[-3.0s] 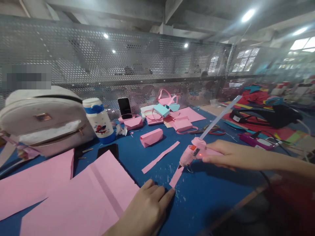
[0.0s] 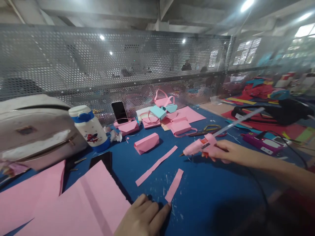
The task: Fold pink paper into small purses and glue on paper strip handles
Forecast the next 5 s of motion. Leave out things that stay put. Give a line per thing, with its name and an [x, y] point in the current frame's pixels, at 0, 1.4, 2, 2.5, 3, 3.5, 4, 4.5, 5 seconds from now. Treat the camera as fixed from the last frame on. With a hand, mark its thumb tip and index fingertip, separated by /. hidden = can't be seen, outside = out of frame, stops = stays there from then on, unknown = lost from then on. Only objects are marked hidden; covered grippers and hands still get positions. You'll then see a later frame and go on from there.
pink hot glue gun: [202, 146] [212, 142] stops
short pink paper strip: [174, 186] [174, 186] [171, 181] [173, 178] [172, 147] [166, 151] hidden hidden hidden
left hand: [162, 215]/[170, 204] [169, 192]/[169, 197] [163, 184]/[165, 191] [160, 179]/[162, 181] [144, 151]/[152, 135] [142, 136]/[143, 137] [143, 137]/[143, 137] stops
right hand: [206, 153]/[205, 158] [220, 166]/[219, 171] [180, 181]/[182, 179] [181, 173]/[184, 175] [186, 147]/[188, 149] [180, 149]/[182, 153] [155, 149]/[156, 149] [148, 148]/[151, 143] [150, 145]/[150, 140]

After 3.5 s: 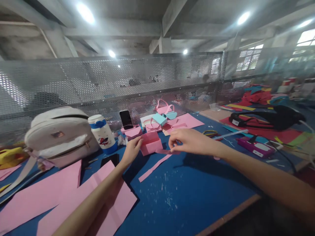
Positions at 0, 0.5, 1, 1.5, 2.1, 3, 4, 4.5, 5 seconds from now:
folded pink paper purse: [151, 144] [150, 148] [149, 147] [149, 146] [149, 146] [148, 146] [154, 144] [156, 153] [155, 154]
left hand: [145, 139]/[145, 140] [145, 141]/[146, 140] [144, 142]/[145, 142] [144, 142]/[145, 142] [144, 142]/[144, 142] [144, 142]/[145, 142] [147, 139]/[147, 143] [148, 148]/[149, 150] [158, 162]/[150, 152]
right hand: [174, 149]/[175, 151] [155, 150]/[156, 150] [149, 150]/[152, 146] [151, 147]/[152, 143] [151, 145]/[151, 141] [150, 144]/[151, 141] [164, 153]/[167, 137] [165, 154]/[162, 150] [164, 155]/[162, 151]

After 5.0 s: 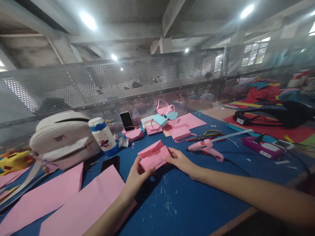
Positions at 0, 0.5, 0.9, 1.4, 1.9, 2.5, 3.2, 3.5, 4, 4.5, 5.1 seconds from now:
folded pink paper purse: [154, 156] [154, 156] [154, 155] [154, 155] [154, 156] [150, 158] [149, 156] stops
left hand: [155, 165]/[149, 154] [153, 163]/[149, 155] [152, 162]/[146, 154] [152, 162]/[149, 155] [152, 162]/[147, 153] [152, 162]/[146, 153] [151, 161]/[145, 153] [148, 160]/[142, 153] stops
right hand: [162, 158]/[160, 153] [164, 154]/[159, 153] [164, 153]/[160, 153] [165, 152]/[160, 153] [164, 153]/[161, 154] [161, 159]/[158, 158] [167, 148]/[162, 152] [167, 150]/[165, 157] [173, 160]/[175, 165] [179, 170]/[180, 172] [175, 165]/[174, 168]

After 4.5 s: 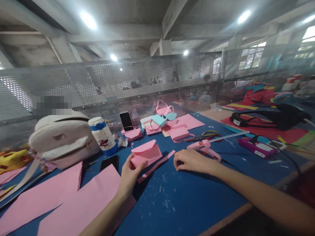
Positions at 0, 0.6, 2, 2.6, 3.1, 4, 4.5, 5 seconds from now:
folded pink paper purse: [146, 154] [146, 154] [146, 154] [144, 149] stops
left hand: [147, 158]/[141, 153] [147, 158]/[142, 153] [146, 159]/[142, 154] [141, 151]/[136, 140] [164, 161]/[167, 151] [166, 164]/[177, 157] [167, 161]/[174, 159] [153, 155]/[156, 155]
right hand: [177, 169]/[178, 171] [173, 164]/[173, 167] [166, 160]/[165, 163] [169, 150]/[180, 160] [168, 154]/[172, 161] [165, 160]/[169, 168] [166, 164]/[163, 166] [167, 162]/[160, 159]

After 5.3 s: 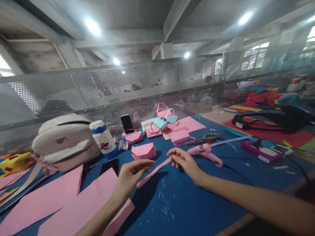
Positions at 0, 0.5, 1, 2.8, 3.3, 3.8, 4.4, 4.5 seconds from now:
folded pink paper purse: [144, 151] [144, 151] [144, 151] [142, 149] [138, 157] [144, 177] [154, 186] [154, 185]
long pink paper strip: [156, 170] [156, 170] [156, 170] [156, 170] [156, 163] [160, 151] [149, 156] [148, 156]
right hand: [170, 156]/[167, 156] [171, 156]/[168, 158] [166, 162]/[163, 165] [178, 185]/[169, 179] [158, 168]/[156, 171] [159, 149]/[161, 157] [161, 173]/[159, 175] [159, 171]/[155, 173]

